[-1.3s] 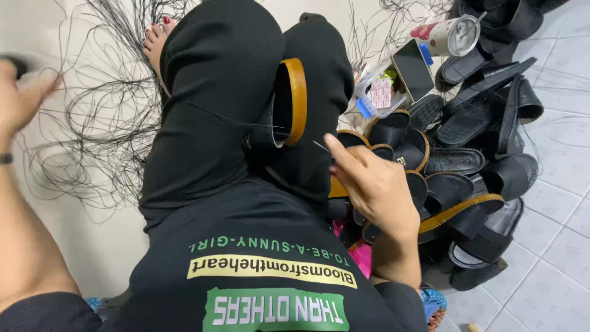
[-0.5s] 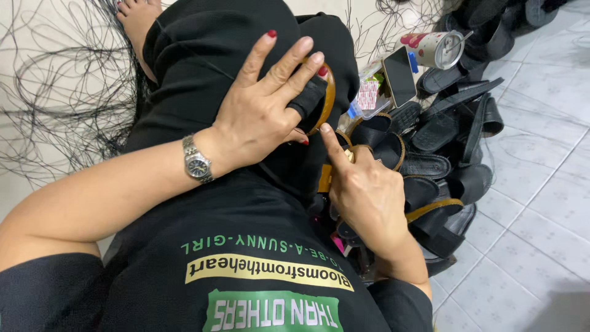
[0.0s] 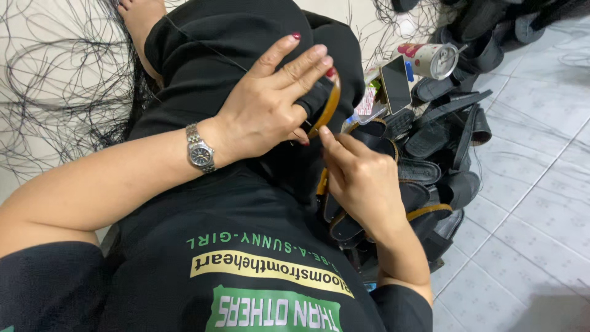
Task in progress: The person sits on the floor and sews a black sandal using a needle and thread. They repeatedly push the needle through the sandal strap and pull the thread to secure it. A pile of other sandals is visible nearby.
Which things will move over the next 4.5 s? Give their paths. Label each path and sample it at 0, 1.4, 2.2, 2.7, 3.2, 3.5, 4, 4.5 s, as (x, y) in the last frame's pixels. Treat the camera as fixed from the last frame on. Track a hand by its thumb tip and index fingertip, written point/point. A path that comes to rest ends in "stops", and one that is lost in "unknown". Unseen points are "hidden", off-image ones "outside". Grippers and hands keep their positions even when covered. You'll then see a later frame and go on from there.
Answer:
black sandal with tan sole: (321, 105) (309, 110) (308, 115) (300, 117) (300, 117) (287, 114) (302, 127) (306, 115)
wooden-handled sewing awl: (332, 148) (352, 173) (366, 163) (330, 169) (395, 135) (313, 132) (320, 169) (332, 167)
black sewing thread: (226, 59) (324, 150) (335, 158) (301, 159) (287, 136) (238, 121) (295, 170) (303, 162)
left hand: (304, 141)/(291, 109) (295, 152)/(301, 145) (305, 147)/(307, 118) (248, 154)/(238, 143) (234, 182)/(214, 187) (259, 174)/(264, 158) (282, 172)/(247, 170) (293, 141)/(253, 148)
right hand: (328, 153)/(321, 129) (364, 196)/(335, 155) (348, 163)/(346, 164) (341, 156)/(344, 157) (393, 123)/(401, 109) (319, 115)/(325, 82) (294, 160)/(309, 141) (301, 153)/(303, 155)

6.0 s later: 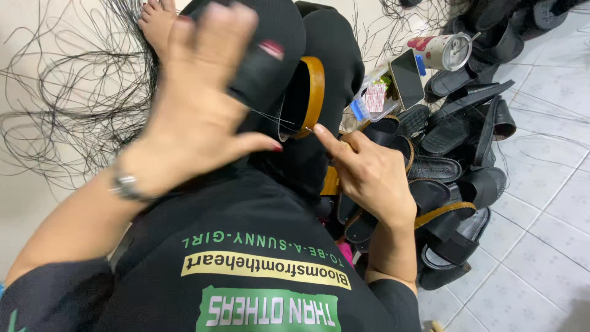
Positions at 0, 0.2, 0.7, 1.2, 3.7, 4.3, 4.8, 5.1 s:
black sandal with tan sole: (302, 98) (311, 97) (317, 92) (304, 108) stops
wooden-handled sewing awl: (344, 146) (346, 146) (340, 138) (318, 146) (346, 165) (325, 202) (341, 154) (346, 150)
black sewing thread: (272, 118) (272, 118) (241, 120) (212, 122) (306, 146) (291, 180) (290, 147) (289, 131)
left hand: (270, 141)/(246, 94) (301, 137)/(280, 104) (310, 125)/(287, 97) (276, 173)/(285, 167) (286, 145)/(253, 139) (296, 142)/(258, 148) unknown
right hand: (339, 151)/(319, 127) (341, 154)/(322, 123) (338, 154)/(318, 116) (321, 157)/(323, 150) (319, 155)/(324, 135) (297, 192)/(293, 187) (335, 155)/(318, 134) (344, 154)/(319, 132)

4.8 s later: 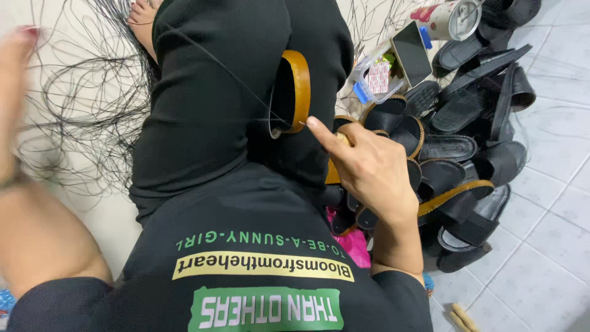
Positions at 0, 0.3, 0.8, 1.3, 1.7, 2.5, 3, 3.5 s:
black sandal with tan sole: (289, 94) (294, 92) (297, 91) (303, 90) (299, 88) (289, 104) (289, 104) (298, 94)
wooden-handled sewing awl: (340, 139) (345, 134) (349, 131) (347, 138) (325, 131) (320, 158) (313, 136) (352, 175)
black sewing thread: (283, 137) (283, 119) (283, 119) hidden hidden (274, 148) (276, 134) (315, 151)
right hand: (334, 141)/(313, 119) (343, 138)/(314, 118) (345, 135)/(314, 113) (347, 153)/(319, 113) (326, 148)/(305, 107) (318, 164)/(305, 133) (323, 147)/(316, 132) (359, 188)/(348, 160)

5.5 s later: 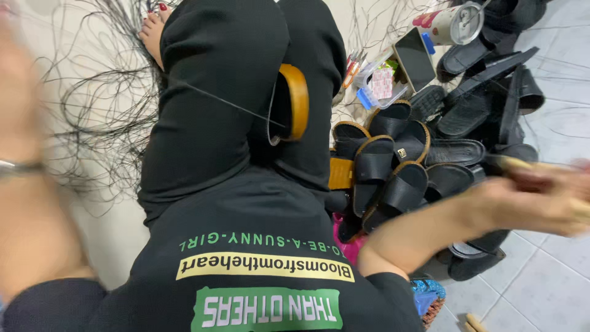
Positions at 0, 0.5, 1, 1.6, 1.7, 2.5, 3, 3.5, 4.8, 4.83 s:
black sandal with tan sole: (289, 103) (289, 103) (289, 103) (289, 103) (289, 103) (302, 95) (287, 115) (289, 109) (277, 120) (277, 120)
wooden-handled sewing awl: (521, 168) (327, 156) (331, 183) (339, 146) (342, 145) (327, 127) (303, 148) (353, 192) (460, 176) (411, 169)
black sewing thread: (235, 106) (293, 140) (298, 157) (232, 141) (232, 142) (262, 143) (283, 143) (310, 161) (253, 128) (271, 133)
left hand: (52, 39)/(25, 19) (283, 132)/(248, 140) (283, 136)/(251, 142) (71, 45)/(73, 67) unknown
right hand: (563, 203)/(565, 188) (298, 149)/(303, 141) (294, 173)/(292, 166) (336, 151)/(311, 130) (337, 153)/(312, 129) (325, 144)/(306, 112) (313, 163)/(306, 144) (349, 193)/(340, 167) (454, 168)/(469, 143) (395, 167)/(408, 133)

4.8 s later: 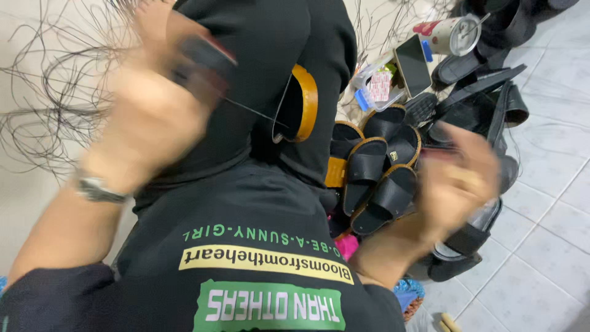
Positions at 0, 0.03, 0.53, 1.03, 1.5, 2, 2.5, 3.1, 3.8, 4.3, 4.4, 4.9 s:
black sandal with tan sole: (296, 104) (296, 104) (296, 104) (303, 97) (297, 92) (297, 92) (297, 92) (305, 91) (321, 89) (308, 94) stops
wooden-handled sewing awl: (456, 175) (410, 165) (342, 129) (329, 123) (328, 152) (290, 212) (344, 144) (348, 138) (346, 133) (319, 150) (333, 150) (329, 148)
black sewing thread: (256, 113) (275, 119) (303, 119) (299, 125) (295, 131) (287, 165) (237, 99) (237, 99) (267, 126) (290, 147) (291, 143) (182, 128)
left hand: (182, 72)/(170, 60) (231, 107)/(223, 84) (295, 103)/(261, 121) (287, 132)/(269, 136) (290, 117)/(253, 129) (291, 146)/(248, 150) unknown
right hand: (451, 167)/(467, 143) (395, 163)/(411, 130) (312, 123)/(315, 125) (305, 115)/(320, 84) (303, 134)/(303, 140) (283, 210)/(270, 197) (337, 149)/(317, 126) (343, 144)/(318, 121) (346, 157)/(326, 116) (321, 165)/(314, 141) (327, 164)/(323, 143) (328, 152)/(327, 136)

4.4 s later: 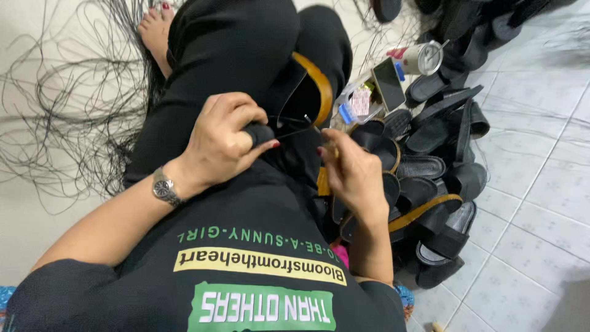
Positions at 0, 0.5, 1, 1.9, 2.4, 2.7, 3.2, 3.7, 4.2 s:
black sandal with tan sole: (307, 92) (307, 92) (300, 93) (298, 93) (293, 96) stops
wooden-handled sewing awl: (327, 141) (323, 141) (345, 169) (354, 156) (301, 162) (330, 175) (317, 178) (545, 214) (325, 146)
black sewing thread: (290, 134) (200, 108) (310, 138) (314, 137) (280, 137) (280, 114) (284, 124) (247, 97) (302, 134)
left hand: (279, 145)/(249, 149) (290, 130)/(294, 126) (287, 121)/(289, 99) (299, 122)/(301, 96) (278, 141)/(282, 122) (267, 123)/(262, 109) (268, 142)/(264, 138) (162, 44)/(145, 34) (284, 139)/(267, 152)
right hand: (322, 155)/(319, 135) (322, 145)/(322, 130) (330, 174)/(335, 145) (331, 155)/(331, 160) (285, 146)/(284, 132) (295, 190)/(292, 164) (303, 146)/(300, 144) (545, 184)/(546, 193) (296, 135)/(299, 132)

